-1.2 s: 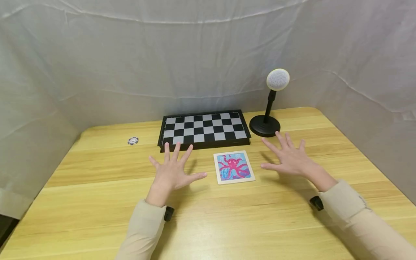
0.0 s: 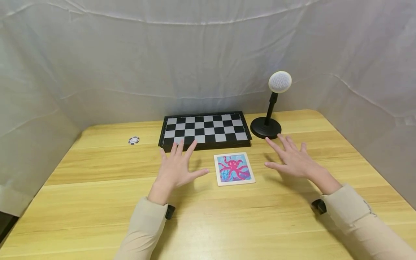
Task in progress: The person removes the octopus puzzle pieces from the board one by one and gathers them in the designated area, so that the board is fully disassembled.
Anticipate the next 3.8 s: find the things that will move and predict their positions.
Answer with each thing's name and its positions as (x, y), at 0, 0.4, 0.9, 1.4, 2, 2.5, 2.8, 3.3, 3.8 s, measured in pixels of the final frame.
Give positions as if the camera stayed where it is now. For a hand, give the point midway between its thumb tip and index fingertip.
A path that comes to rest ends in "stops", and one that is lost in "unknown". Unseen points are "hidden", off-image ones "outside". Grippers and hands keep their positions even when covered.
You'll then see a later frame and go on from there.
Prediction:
left hand: (203, 154) (205, 153) (206, 157) (208, 158) (217, 157) (221, 159) stops
right hand: (267, 150) (264, 148) (257, 153) (249, 156) (239, 161) (236, 163) (236, 163) unknown

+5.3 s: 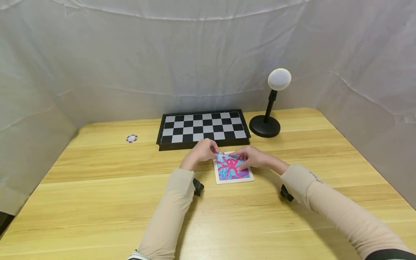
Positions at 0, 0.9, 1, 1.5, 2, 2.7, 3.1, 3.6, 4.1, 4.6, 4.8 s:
blue and pink corner puzzle piece: (220, 157) (218, 155) (215, 154) (204, 153) (192, 152) (181, 158) (178, 159) stops
left hand: (219, 156) (217, 151) (215, 151) (203, 149) (190, 149) (180, 154) (176, 155) (175, 155) (179, 152) (189, 149) (193, 150)

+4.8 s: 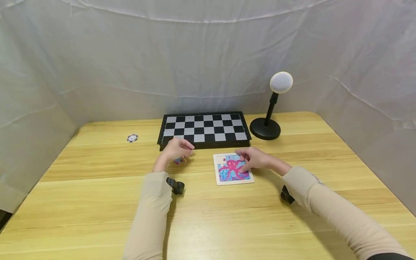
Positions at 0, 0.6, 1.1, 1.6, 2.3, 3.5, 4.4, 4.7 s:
left hand: (194, 151) (210, 152) (219, 154) (222, 158) (224, 160) (225, 158) (224, 156) (221, 156)

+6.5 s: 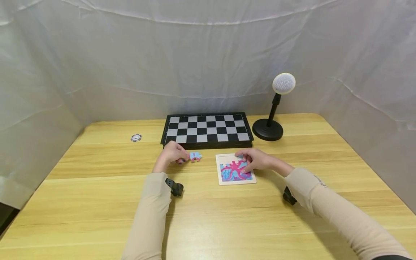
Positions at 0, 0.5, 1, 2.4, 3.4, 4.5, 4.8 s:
left hand: (190, 157) (188, 158) (187, 157) (213, 155) (232, 158) (240, 162) (240, 162)

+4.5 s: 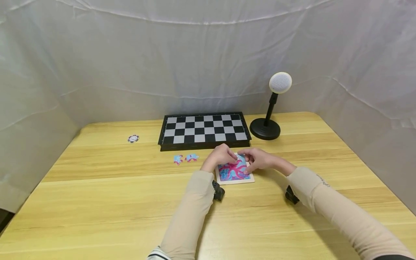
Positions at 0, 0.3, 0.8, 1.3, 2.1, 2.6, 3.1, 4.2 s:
mostly blue corner puzzle piece: (240, 158) (241, 158) (241, 157) (240, 156) (240, 156) (240, 155) (239, 155) (220, 152)
left hand: (238, 161) (238, 161) (238, 160) (238, 160) (237, 158) (238, 158) (236, 157) (219, 153)

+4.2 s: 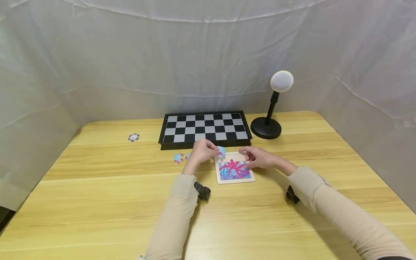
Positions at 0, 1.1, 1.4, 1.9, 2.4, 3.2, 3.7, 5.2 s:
mostly blue corner puzzle piece: (221, 152) (207, 154) (207, 155) (207, 155) (207, 155) hidden hidden hidden
left hand: (220, 152) (205, 155) (205, 156) (205, 156) (207, 155) (219, 164) (221, 165) (221, 168)
right hand: (243, 159) (243, 159) (242, 160) (242, 160) (241, 161) (240, 162) (240, 162) (238, 169)

